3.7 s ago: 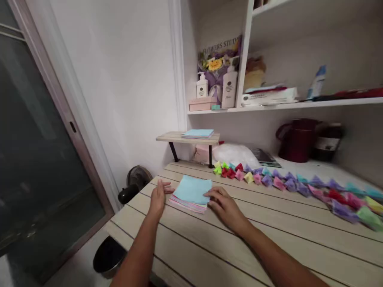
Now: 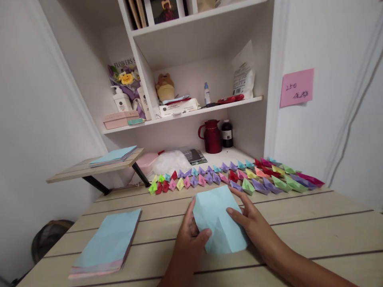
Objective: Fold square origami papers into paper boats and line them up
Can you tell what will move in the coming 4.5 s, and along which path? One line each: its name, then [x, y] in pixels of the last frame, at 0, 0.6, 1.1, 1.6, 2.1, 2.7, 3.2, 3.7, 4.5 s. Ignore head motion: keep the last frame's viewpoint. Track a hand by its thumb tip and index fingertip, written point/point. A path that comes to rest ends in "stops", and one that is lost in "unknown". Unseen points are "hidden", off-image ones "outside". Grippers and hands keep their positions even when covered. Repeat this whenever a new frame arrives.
light blue origami paper: [218, 220] [208, 225] [211, 233] [211, 234] [208, 244] [221, 250] [221, 239] [222, 237] [220, 236]
left hand: [209, 229]/[193, 200] [200, 229]/[196, 211] [196, 225]/[193, 229] [198, 222]/[194, 230] [172, 216]/[178, 221] [204, 234]/[210, 238] [210, 254]/[225, 252] [215, 257]/[229, 249] [219, 255]/[229, 248]
right hand: [228, 207]/[229, 190] [224, 231]/[215, 214] [225, 223]/[228, 227] [226, 233]/[227, 227] [227, 248]/[226, 257] [242, 254]/[234, 260] [235, 235]/[235, 236] [235, 218]/[230, 211] [229, 230]/[229, 221]

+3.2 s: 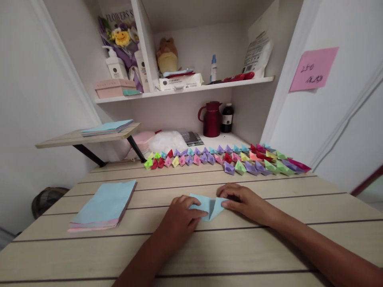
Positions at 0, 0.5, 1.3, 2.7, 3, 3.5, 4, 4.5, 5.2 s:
light blue origami paper: [209, 207] [210, 205] [209, 205] [229, 221] [231, 223] [220, 210] [210, 208] stops
left hand: [198, 218]/[211, 217] [202, 220]/[215, 215] [206, 219]/[215, 214] [192, 201]/[197, 201] [217, 232]/[221, 224] [216, 233]/[214, 213] [213, 239]/[214, 213] [211, 238]/[215, 207] [214, 234]/[217, 224]
right hand: [222, 204]/[222, 205] [223, 192]/[220, 186] [217, 200]/[218, 194] [223, 208]/[230, 211] [225, 209]/[227, 209] [246, 226]/[220, 191] [226, 211]/[220, 210] [214, 199]/[219, 201] [210, 207]/[209, 199]

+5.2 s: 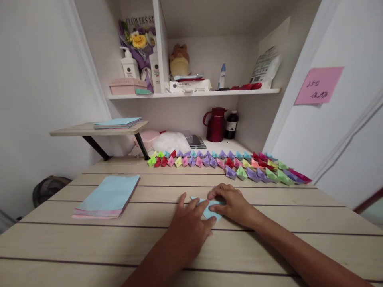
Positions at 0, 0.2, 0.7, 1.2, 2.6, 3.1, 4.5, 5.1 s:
light blue origami paper: [209, 210] [211, 210] [212, 189] [218, 184] [225, 199] [224, 197] [215, 216] [216, 217]
left hand: [213, 233]/[217, 223] [211, 233]/[216, 226] [193, 195]/[190, 183] [219, 187]/[212, 190] [213, 190]/[210, 202] [213, 189]/[208, 202] [208, 199]/[205, 196] [201, 210]/[205, 205]
right hand: [211, 207]/[209, 200] [213, 211]/[213, 204] [214, 189]/[220, 194] [222, 186]/[223, 192] [225, 188]/[222, 192] [237, 183]/[224, 175] [221, 215]/[219, 210] [226, 215]/[215, 207]

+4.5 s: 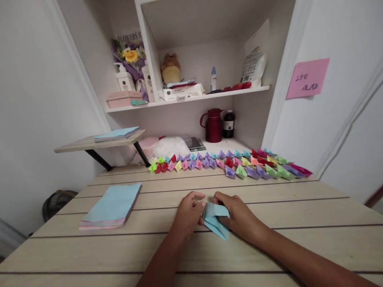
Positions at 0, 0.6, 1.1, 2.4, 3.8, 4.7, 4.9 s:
light blue origami paper: [216, 218] [217, 219] [217, 221] [217, 219] [219, 231] [214, 193] [218, 195]
left hand: [208, 202]/[206, 199] [202, 213]/[206, 208] [207, 218]/[214, 210] [206, 217]/[210, 198] [214, 224]/[210, 212] [215, 198]/[210, 201] [217, 200]/[211, 204]
right hand: [222, 217]/[219, 212] [227, 217]/[215, 209] [231, 218]/[217, 216] [224, 210]/[220, 198] [219, 221]/[218, 219] [219, 202]/[218, 179] [218, 205]/[216, 190]

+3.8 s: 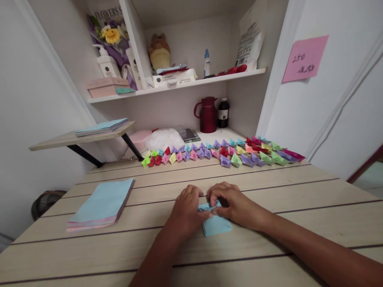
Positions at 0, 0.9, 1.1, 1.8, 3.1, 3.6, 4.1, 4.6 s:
light blue origami paper: [214, 221] [209, 183] [213, 185] [214, 195] [207, 208] stops
left hand: [209, 215]/[205, 203] [210, 189]/[204, 192] [212, 190]/[206, 195] [212, 191]/[206, 197] [202, 202]/[206, 204] [199, 196]/[201, 206] [203, 207]/[197, 206] [202, 199]/[206, 198]
right hand: [214, 211]/[214, 209] [214, 192]/[213, 169] [213, 195]/[211, 181] [214, 202]/[219, 199] [214, 211]/[211, 213] [213, 203]/[220, 207] [216, 204]/[214, 195] [216, 203]/[213, 205]

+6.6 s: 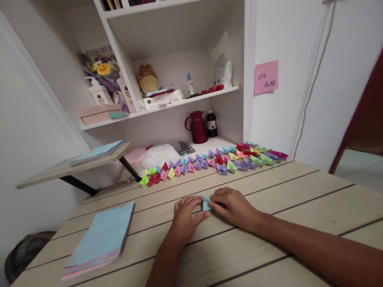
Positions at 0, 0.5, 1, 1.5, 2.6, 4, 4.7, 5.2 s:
light blue origami paper: [206, 204] [212, 195] [213, 196] [213, 196] [215, 199] [227, 210] [222, 209] [219, 215]
left hand: [209, 213]/[208, 204] [211, 201]/[208, 197] [210, 194]/[209, 199] [207, 195]/[208, 204] [211, 196]/[214, 206] [217, 199]/[226, 201] [197, 191]/[220, 197] [216, 204]/[215, 199]
right hand: [210, 205]/[213, 211] [213, 191]/[215, 201] [215, 192]/[223, 203] [221, 188]/[215, 200] [222, 201]/[216, 200] [223, 203]/[223, 204] [221, 201]/[221, 207] [224, 206]/[218, 211]

